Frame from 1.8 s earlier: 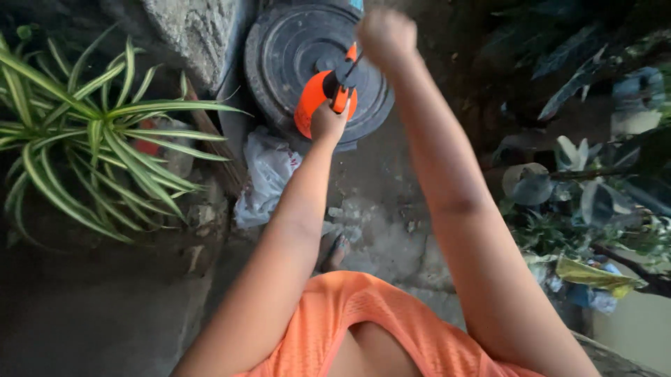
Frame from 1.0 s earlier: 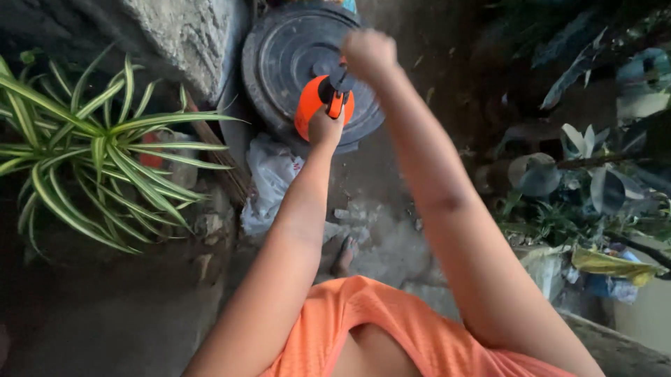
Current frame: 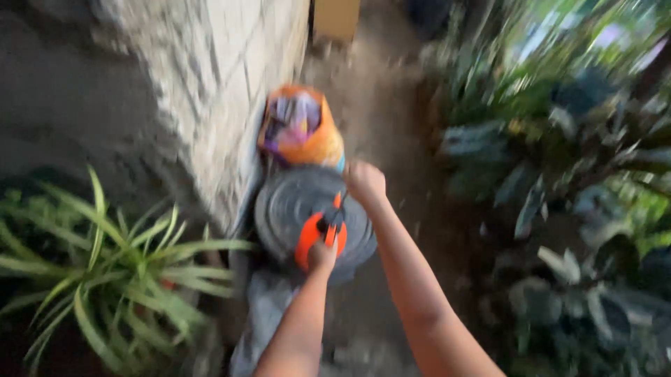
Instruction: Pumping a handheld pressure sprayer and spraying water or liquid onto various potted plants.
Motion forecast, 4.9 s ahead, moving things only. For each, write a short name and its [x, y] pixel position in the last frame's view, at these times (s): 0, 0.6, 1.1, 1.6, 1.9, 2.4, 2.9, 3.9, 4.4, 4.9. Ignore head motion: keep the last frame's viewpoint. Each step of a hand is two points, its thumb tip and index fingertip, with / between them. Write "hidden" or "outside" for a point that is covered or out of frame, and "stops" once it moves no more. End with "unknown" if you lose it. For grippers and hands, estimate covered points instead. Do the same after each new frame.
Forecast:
right hand: [345, 176]/[349, 178] [345, 192]/[349, 194] [345, 204]/[346, 202] [345, 202]/[348, 201] [356, 189]/[359, 187] [358, 185]/[360, 184] [354, 190]/[356, 187] [351, 200]/[354, 197] stops

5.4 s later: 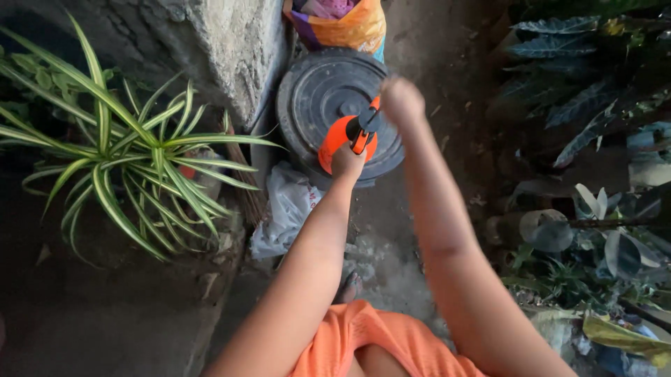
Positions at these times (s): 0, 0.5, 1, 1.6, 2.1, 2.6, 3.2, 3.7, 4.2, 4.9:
orange handheld pressure sprayer: [349, 140] [350, 141] [348, 142] [345, 141] [362, 156] [447, 289] [547, 375] [557, 363] [530, 332] [529, 318]
left hand: [363, 142]/[359, 149] [362, 143]/[357, 149] [363, 145]/[357, 149] [346, 160]/[339, 140] [344, 149]/[361, 157] [455, 286]/[448, 293] [563, 375]/outside [577, 368]/[557, 368] [555, 332]/[538, 337] [553, 322]/[532, 330]
right hand: [388, 92]/[391, 89] [381, 101]/[384, 98] [380, 104]/[381, 100] [365, 120]/[340, 141] [371, 144]/[360, 151] [474, 293]/[460, 282] outside/[557, 371] [578, 375]/[562, 359] [555, 339]/[539, 327] [552, 331]/[539, 320]

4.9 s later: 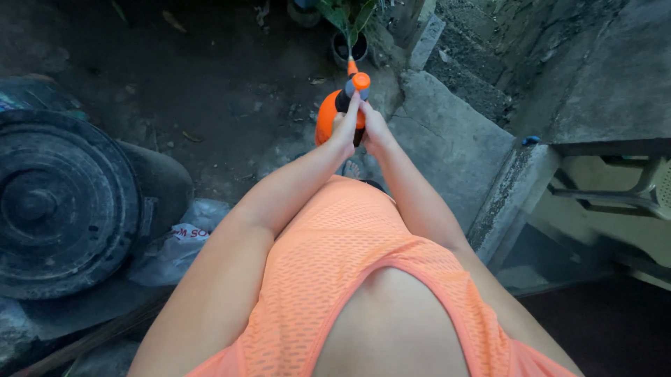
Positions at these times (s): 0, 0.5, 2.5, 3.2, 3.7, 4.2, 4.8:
orange handheld pressure sprayer: [344, 113] [377, 109] [399, 89] [402, 93] [400, 93] [400, 109] [396, 115]
left hand: [354, 95]/[362, 111] [386, 93]/[391, 109] unknown
right hand: [363, 100]/[352, 101] [393, 98]/[380, 101] [426, 73]/[413, 82] [431, 71]/[416, 82] [429, 81]/[417, 90] [430, 94]/[418, 102] [426, 97]/[413, 106]

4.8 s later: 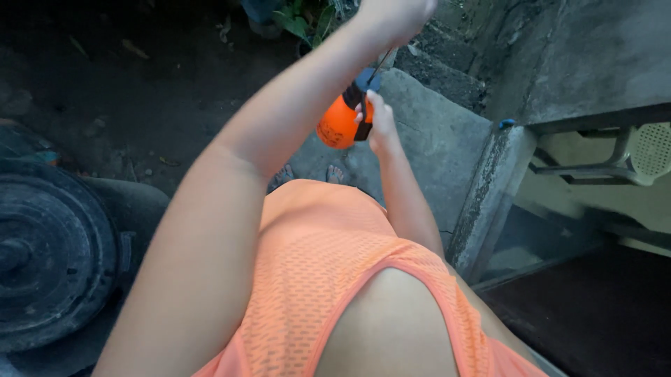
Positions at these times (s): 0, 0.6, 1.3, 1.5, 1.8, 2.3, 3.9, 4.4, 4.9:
orange handheld pressure sprayer: [345, 115] [350, 90] [316, 106] [316, 105] [317, 93] [304, 103] [14, 294] [1, 302] [19, 291]
left hand: [414, 19]/[411, 20] [339, 47]/[331, 51] [337, 41]/[323, 21] [352, 49]/[342, 40] [362, 18]/[352, 20] [319, 17]/[308, 36] [1, 291]/outside [8, 275]/[15, 273] [17, 280]/[18, 285]
right hand: [371, 94]/[361, 104] [368, 66]/[359, 74] [334, 72]/[326, 83] [333, 68]/[323, 83] [355, 58]/[332, 74] [335, 57]/[312, 85] outside outside unknown

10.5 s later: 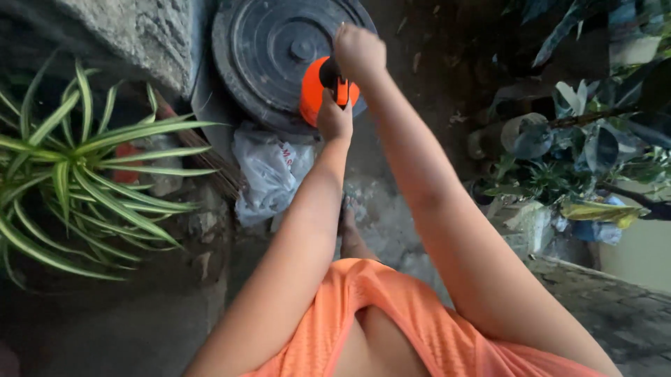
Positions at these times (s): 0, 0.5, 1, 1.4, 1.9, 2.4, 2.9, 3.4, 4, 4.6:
right hand: [347, 33]/[351, 34] [357, 19]/[357, 17] outside [346, 22]/[350, 22] [338, 38]/[340, 39] [337, 33]/[340, 35] [345, 24]/[349, 23] outside [364, 1]/outside [355, 15]/[358, 14]

